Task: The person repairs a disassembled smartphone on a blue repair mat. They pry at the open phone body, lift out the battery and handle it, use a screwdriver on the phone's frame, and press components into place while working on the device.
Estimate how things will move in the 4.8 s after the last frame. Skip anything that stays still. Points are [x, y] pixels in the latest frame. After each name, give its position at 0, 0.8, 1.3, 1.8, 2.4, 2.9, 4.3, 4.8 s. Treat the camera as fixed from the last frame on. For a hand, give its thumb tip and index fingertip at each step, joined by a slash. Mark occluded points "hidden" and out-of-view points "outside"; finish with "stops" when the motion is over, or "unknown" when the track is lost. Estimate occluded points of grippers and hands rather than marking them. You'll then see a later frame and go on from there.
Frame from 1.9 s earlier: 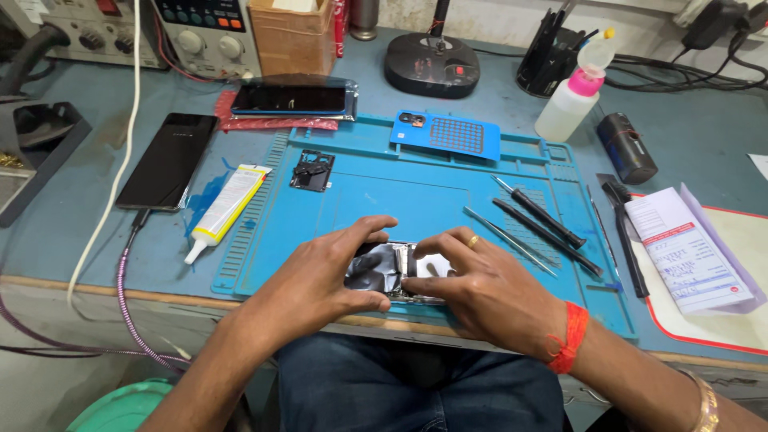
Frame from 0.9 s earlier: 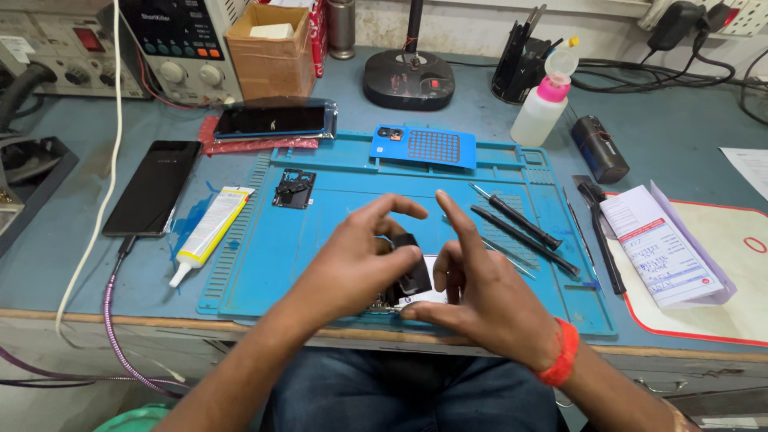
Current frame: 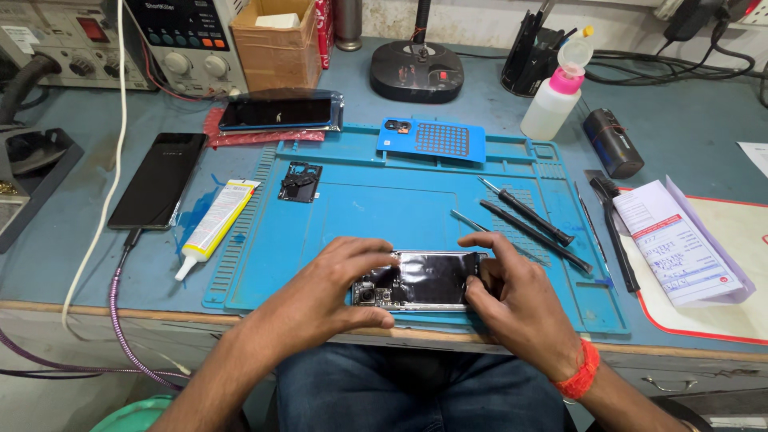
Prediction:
open smartphone body: [418, 282] [426, 282] [428, 282] [427, 282] [428, 275] [419, 247] [407, 248] [407, 248]
small black speaker module: [299, 181] [299, 181] [299, 181] [299, 181] [299, 181] [299, 179] [435, 260] [437, 237]
left hand: [390, 328]/[397, 263] [415, 325]/[425, 279] [467, 308]/[485, 274] [468, 311]/[488, 278] [398, 269]/[405, 204] [289, 189]/[285, 171] [422, 265]/[420, 256] [415, 243]/[423, 228]
right hand: [469, 280]/[464, 244] [484, 285]/[478, 245] [508, 276]/[486, 242] [513, 280]/[492, 240] [471, 314]/[472, 234] [433, 303]/[453, 228] [460, 238]/[433, 218] [463, 242]/[450, 229]

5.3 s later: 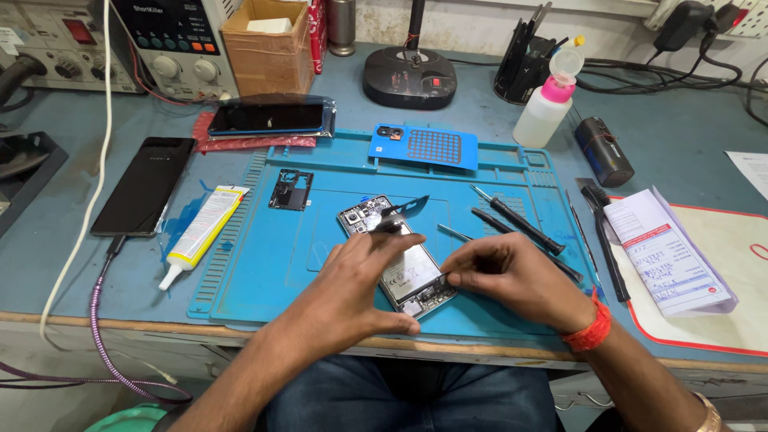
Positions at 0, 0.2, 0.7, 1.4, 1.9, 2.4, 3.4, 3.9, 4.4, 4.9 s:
small black speaker module: [432, 289] [429, 292] [411, 286] [417, 287] [414, 292] [418, 289] hidden hidden hidden hidden
left hand: [415, 334]/[419, 236] [404, 330]/[415, 237] [390, 289]/[394, 241] [408, 301]/[406, 291] [395, 314]/[403, 297] [394, 323]/[408, 300] [407, 320]/[432, 289] stops
right hand: [455, 283]/[443, 275] [453, 286]/[441, 277] [439, 282]/[427, 275] [436, 289]/[426, 278] [438, 290]/[429, 276] [458, 337]/[435, 293] [467, 281]/[462, 272] [448, 275]/[454, 287] [448, 279]/[456, 284] [465, 295]/[442, 271]

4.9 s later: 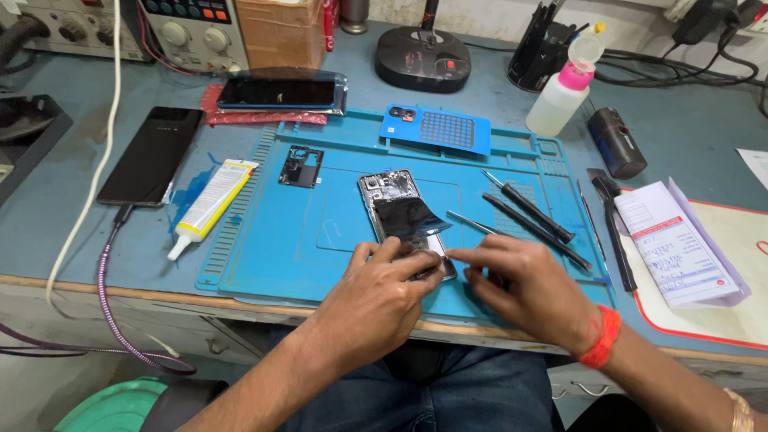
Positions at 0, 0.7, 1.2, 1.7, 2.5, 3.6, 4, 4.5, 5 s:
black motherboard cover plate: [301, 167] [301, 167] [301, 167] [301, 167] [304, 157] [287, 205] stops
black precision screwdriver: [532, 210] [532, 210] [532, 210] [521, 198] [524, 200] [571, 187] [586, 168] [530, 205] [513, 215]
left hand: [416, 299]/[438, 272] [411, 308]/[430, 283] [390, 217]/[392, 177] [383, 218]/[388, 184] [314, 177]/[294, 116] [310, 154]/[306, 145] [321, 131]/[314, 129] [435, 266]/[439, 227] [437, 275]/[439, 236]
right hand: [474, 278]/[453, 254] [475, 306]/[451, 270] [476, 274]/[464, 252] [532, 217]/[541, 202] [538, 217]/[543, 211] [572, 197]/[572, 189] [579, 166]/[585, 161] [536, 210]/[559, 167] [519, 220]/[532, 178]

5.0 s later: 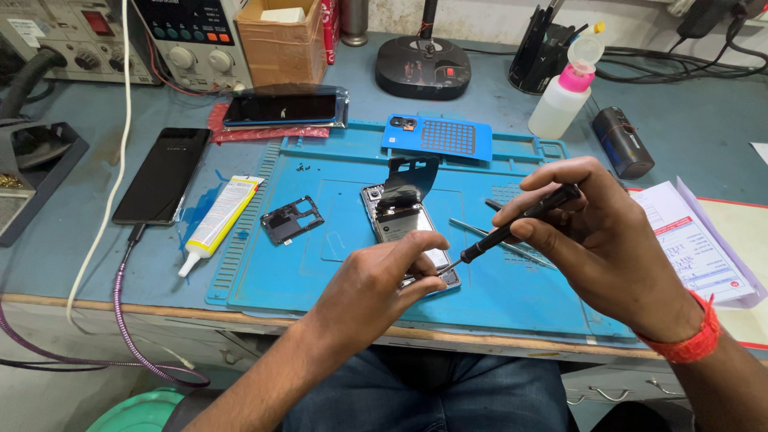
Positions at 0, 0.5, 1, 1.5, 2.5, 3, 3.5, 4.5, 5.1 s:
black precision screwdriver: [510, 228] [493, 227] [482, 236] [473, 234] [468, 233] stops
left hand: [441, 286]/[441, 247] [437, 288]/[442, 249] [411, 293]/[442, 252] [394, 274]/[415, 245] [297, 166]/[292, 160] [297, 174]/[299, 167] [299, 176]/[299, 165] [295, 180]/[295, 173] [332, 182]/[328, 171]
right hand: [520, 229]/[532, 187] [497, 234]/[504, 195] [481, 243]/[484, 215] [463, 244]/[464, 203] [465, 244]/[460, 213] [471, 245]/[465, 213] [461, 242]/[461, 208] [463, 257]/[452, 230] [458, 252]/[453, 222]

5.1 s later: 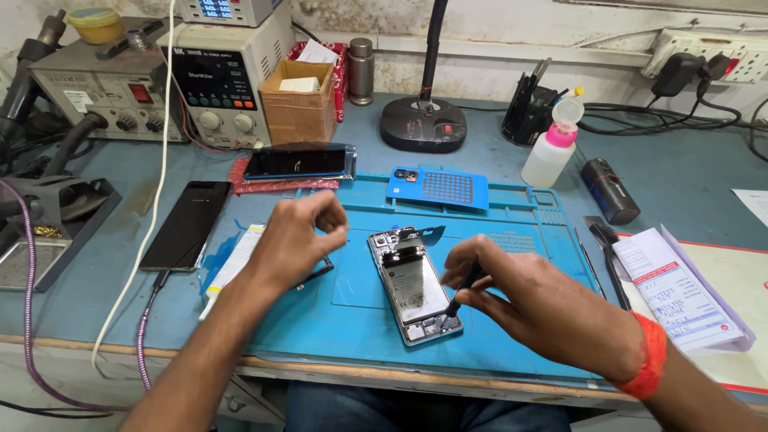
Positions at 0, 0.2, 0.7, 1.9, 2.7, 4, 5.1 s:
black precision screwdriver: [466, 284] [465, 288] [462, 291] [476, 278] [458, 292] [446, 288] [451, 283]
left hand: [344, 231]/[340, 222] [368, 270]/[367, 249] [417, 333]/[417, 300] [426, 326]/[425, 300] [416, 342]/[429, 311] [349, 240]/[344, 232] [407, 333]/[411, 298]
right hand: [460, 297]/[455, 270] [463, 302]/[455, 277] [463, 299]/[457, 272] [480, 282]/[487, 247] [458, 303]/[450, 278] [433, 302]/[428, 272] [446, 289]/[457, 253]

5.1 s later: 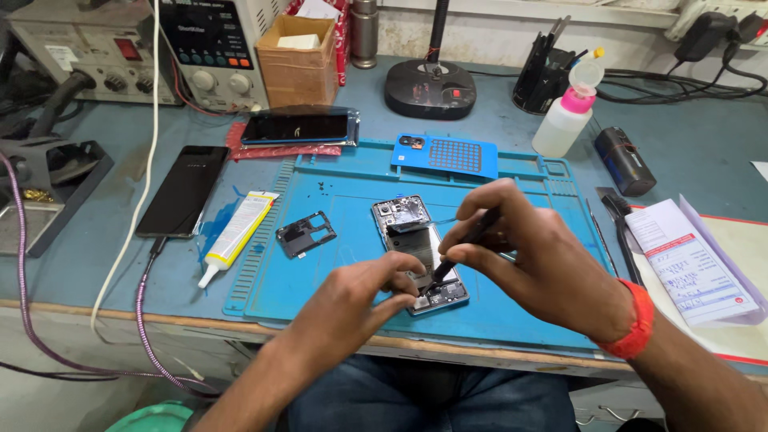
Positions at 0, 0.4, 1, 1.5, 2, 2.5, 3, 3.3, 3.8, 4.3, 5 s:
black precision screwdriver: [461, 248] [478, 242] [481, 242] [473, 252] [474, 237] [466, 241] [471, 240] [466, 239] [466, 240] [465, 235] [466, 243]
left hand: [412, 301]/[416, 265] [426, 300]/[426, 268] [425, 288]/[450, 259] [418, 290]/[443, 259] [327, 209]/[339, 193] [320, 197]/[315, 190] [326, 196]/[319, 189] [329, 192]/[322, 186] [331, 194]/[320, 192] [381, 239]/[384, 230] [422, 248]/[434, 228]
right hand: [455, 255]/[468, 218] [478, 245]/[495, 211] [481, 248]/[486, 213] [477, 260]/[468, 233] [469, 241]/[473, 206] [455, 250]/[452, 220] [462, 244]/[471, 211] [456, 244]/[465, 213] [454, 250]/[456, 219] [456, 241]/[468, 205] [455, 248]/[463, 217]

